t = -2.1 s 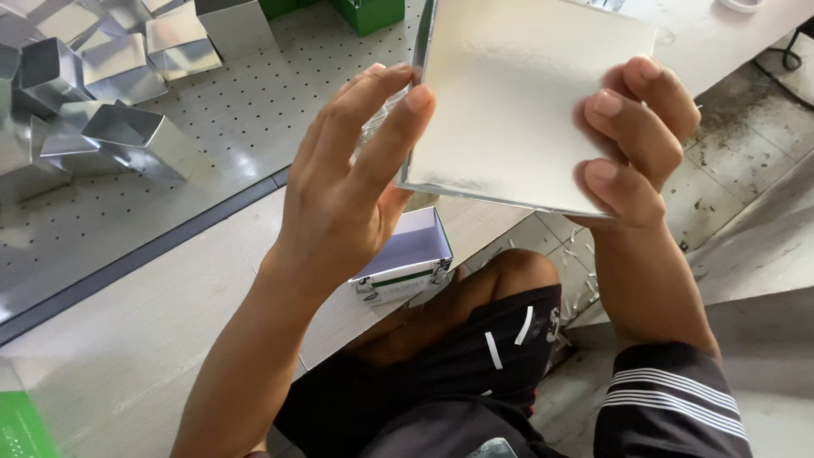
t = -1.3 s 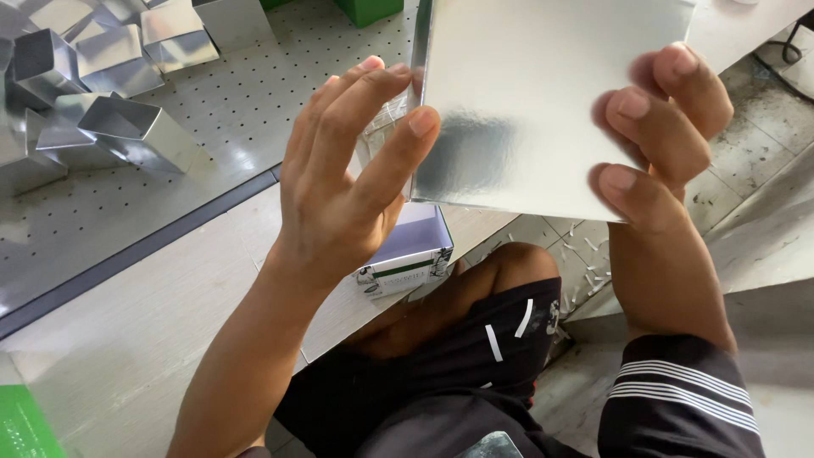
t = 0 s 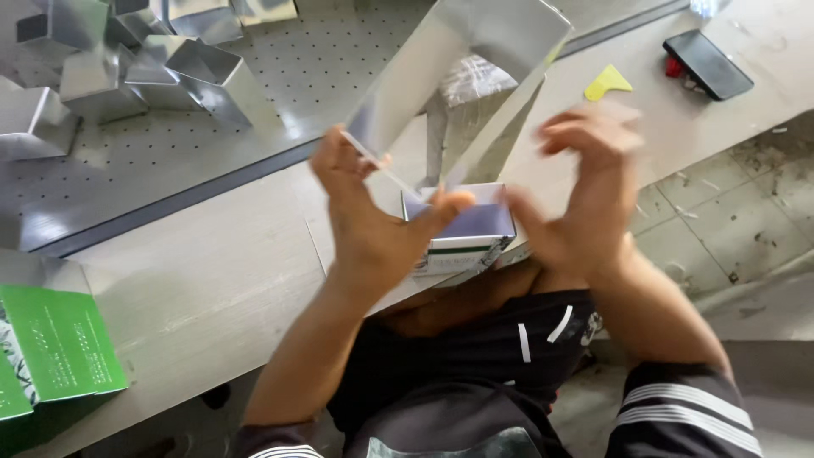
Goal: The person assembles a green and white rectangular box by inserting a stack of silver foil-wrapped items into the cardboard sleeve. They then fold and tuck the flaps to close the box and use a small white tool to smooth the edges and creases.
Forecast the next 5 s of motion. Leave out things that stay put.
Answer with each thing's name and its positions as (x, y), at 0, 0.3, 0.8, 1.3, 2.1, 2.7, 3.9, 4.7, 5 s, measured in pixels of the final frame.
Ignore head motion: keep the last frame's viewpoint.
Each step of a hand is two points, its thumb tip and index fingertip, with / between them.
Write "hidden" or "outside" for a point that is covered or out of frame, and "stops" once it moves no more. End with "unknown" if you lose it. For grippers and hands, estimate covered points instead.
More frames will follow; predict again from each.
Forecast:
silver foil sleeve: (458, 95) (534, 114) (473, 165) (476, 201) (481, 235) (469, 199) (552, 129) (549, 75) (463, 143)
green and white cookie box: (460, 234) (460, 234) (460, 234) (462, 256) (462, 255) (463, 255) (592, 223) (768, 11) (594, 16)
tape-wrapped brown block: (477, 114) (477, 114) (477, 114) (477, 114) (477, 114) (477, 114) (477, 114) (474, 145) (447, 206)
left hand: (463, 209)/(349, 138) (455, 272)/(417, 194) (443, 235)/(383, 149) (447, 255)/(396, 218) (455, 279)/(405, 262) (446, 256)/(399, 247) (564, 244)/(516, 181) (462, 187)/(425, 127) (446, 227)/(413, 161)
right hand: (511, 187)/(552, 149) (506, 189)/(620, 113) (497, 243)/(513, 143) (494, 238)/(515, 159) (498, 278)/(516, 196) (483, 261)/(497, 178) (517, 250)/(487, 231) (728, 96)/(764, 48) (647, 79)/outside

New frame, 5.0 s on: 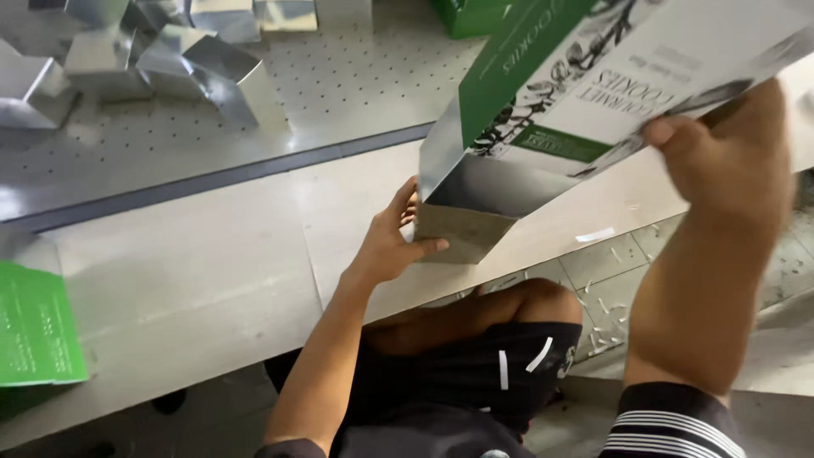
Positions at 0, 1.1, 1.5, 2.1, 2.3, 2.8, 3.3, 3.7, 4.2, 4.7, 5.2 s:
green and white cookie box: (610, 76) (483, 202) (487, 202) (444, 228) (449, 227) (450, 227) (448, 226) (482, 206) (475, 205) (471, 211) (458, 210)
left hand: (445, 250)/(420, 183) (445, 273)/(406, 196) (455, 274)/(411, 193) (452, 273)/(406, 204) (453, 271)/(409, 204) (452, 274)/(409, 206) (450, 275)/(410, 206) (459, 280)/(423, 226) (456, 275)/(425, 233) (449, 277)/(447, 226) (445, 283)/(437, 236)
right hand: (653, 137)/(657, 68) (471, 273)/(474, 253) (513, 258)/(528, 160) (397, 194)/(400, 130) (407, 197)/(400, 115) (405, 188)/(419, 128) (407, 190)/(426, 127) (449, 279)/(543, 225) (479, 272)/(537, 233) (498, 276)/(468, 244) (488, 280)/(486, 223)

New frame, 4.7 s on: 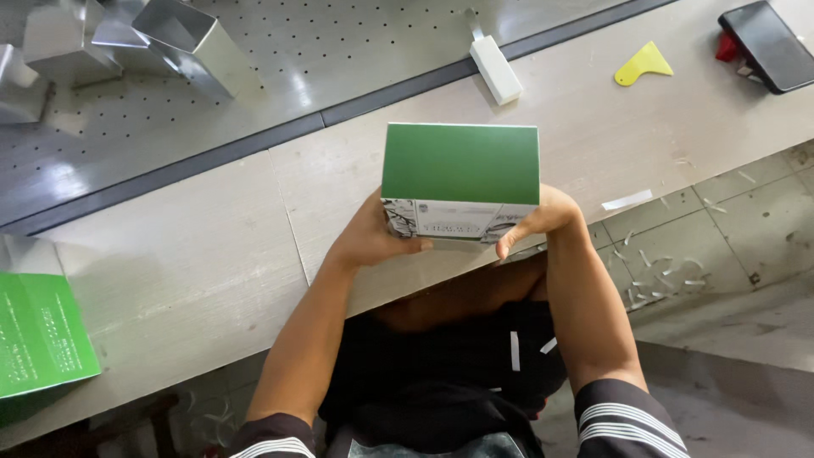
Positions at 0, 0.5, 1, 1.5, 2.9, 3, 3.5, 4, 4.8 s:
silver foil sleeve: hidden hidden hidden hidden (282, 223) (294, 224) (290, 236) (167, 332) outside
green and white cookie box: (460, 181) (458, 180) (480, 147) (503, 101) (101, 178) (132, 181) (123, 248) (77, 441) outside
left hand: (436, 261)/(431, 201) (438, 263)/(426, 210) (458, 236)/(432, 178) (462, 201)/(415, 117) (149, 242)/(161, 201) (182, 248)/(188, 218) (129, 308)/(82, 294) outside/(57, 440) outside
right hand: (495, 255)/(460, 218) (486, 258)/(484, 191) (480, 229)/(486, 191) (495, 199)/(512, 142) (312, 300)/(326, 290) (308, 294)/(329, 287) (340, 279)/(330, 280) (366, 290)/(356, 231) (437, 297)/(437, 273)

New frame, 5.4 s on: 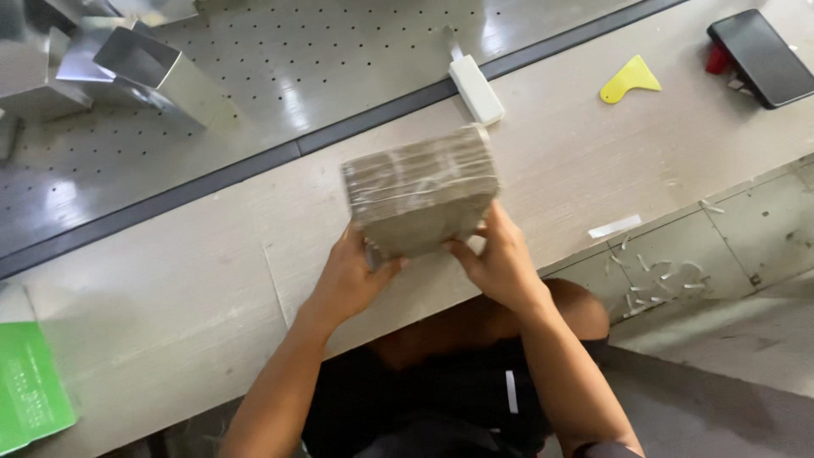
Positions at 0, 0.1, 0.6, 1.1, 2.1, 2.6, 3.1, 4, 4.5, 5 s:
tape-wrapped brown block: (420, 191) (391, 174) (326, 160) (329, 233) (303, 231) (328, 114) stops
white-handled blade tool: (476, 89) (476, 89) (459, 71) (393, 68) stops
stack of green and white boxes: outside outside outside outside outside (660, 78) (550, 110) (581, 78) (635, 93) (607, 97)
left hand: (402, 270)/(372, 210) (387, 254)/(365, 207) (366, 237)/(341, 217) (316, 211)/(327, 215) (347, 293)/(321, 265) (435, 275)/(426, 217) (474, 252)/(443, 178) (454, 118)/(453, 93) (547, 119)/(541, 57) (507, 193)/(490, 137)
right hand: (447, 249)/(465, 190) (431, 232)/(449, 169) (455, 96)/(467, 53) outside (429, 80)/outside (589, 228)/(641, 167) (584, 194)/(597, 165) (694, 170)/(679, 118) (728, 164)/(710, 85) (652, 244)/(648, 175)

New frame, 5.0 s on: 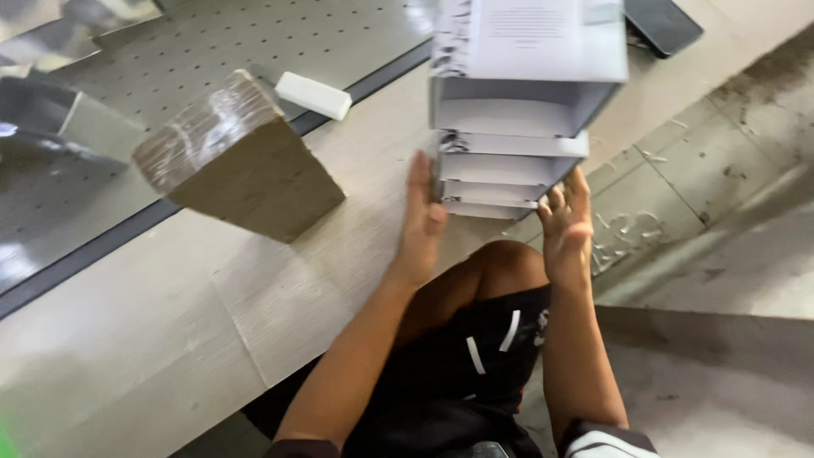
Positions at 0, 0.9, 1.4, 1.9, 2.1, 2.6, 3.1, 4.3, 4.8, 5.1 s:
white-handled blade tool: (312, 95) (312, 95) (365, 175) (424, 262) (499, 338) (600, 291) (568, 264) (615, 277) stops
stack of green and white boxes: (519, 104) (545, 106) (545, 106) (545, 106) (545, 106) (550, 117) (554, 119) (566, 118) (590, 118) (590, 118)
left hand: (438, 217)/(418, 157) (376, 302)/(345, 267) (365, 297)/(339, 267) (364, 295)/(343, 269) (382, 289)/(364, 258) (499, 243)/(444, 163) (510, 264)/(474, 190) (507, 239)/(458, 153) (500, 238)/(458, 159) (477, 182)/(420, 97)
right hand: (588, 239)/(577, 168) (347, 138)/(343, 107) (346, 134)/(343, 104) (435, 308)/(439, 241) (484, 378)/(480, 296) (569, 317)/(596, 267) (551, 277)/(564, 238) (529, 252)/(520, 224) stops

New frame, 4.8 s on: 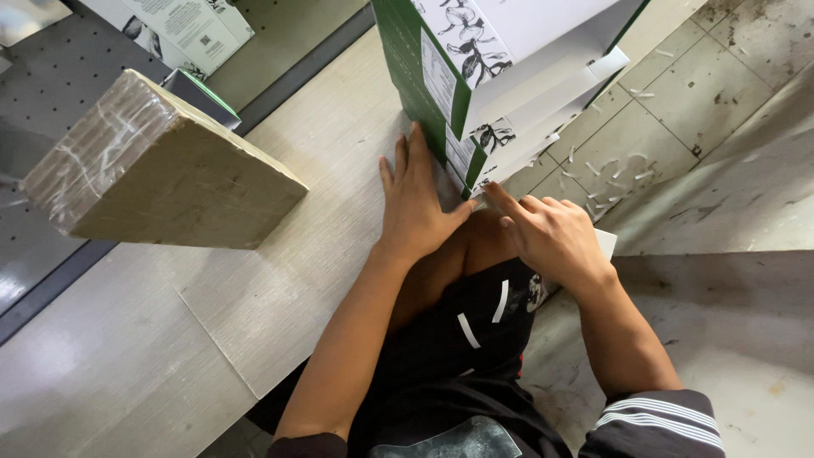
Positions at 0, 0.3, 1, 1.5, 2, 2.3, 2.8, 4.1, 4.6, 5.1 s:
white-handled blade tool: (600, 243) (601, 244) (572, 246) (613, 239) (618, 237) (629, 240) (652, 246) (757, 204) (728, 204) (564, 270)
left hand: (475, 213)/(416, 134) (417, 169)/(331, 77) (481, 93)/(502, 28) (485, 90)/(500, 24) (489, 90)/(502, 22) (489, 90)/(502, 22) (495, 93)/(502, 22) (501, 91)/(506, 18) (506, 90)/(513, 18) (543, 99)/(519, 18)
right hand: (507, 226)/(489, 195) (505, 228)/(490, 193) (603, 190)/(611, 158) (514, 217)/(510, 172) (511, 211)/(496, 177) (595, 185)/(588, 156) (526, 206)/(529, 152) (540, 170)/(518, 94) (543, 143)/(516, 110) (631, 213)/(599, 189)

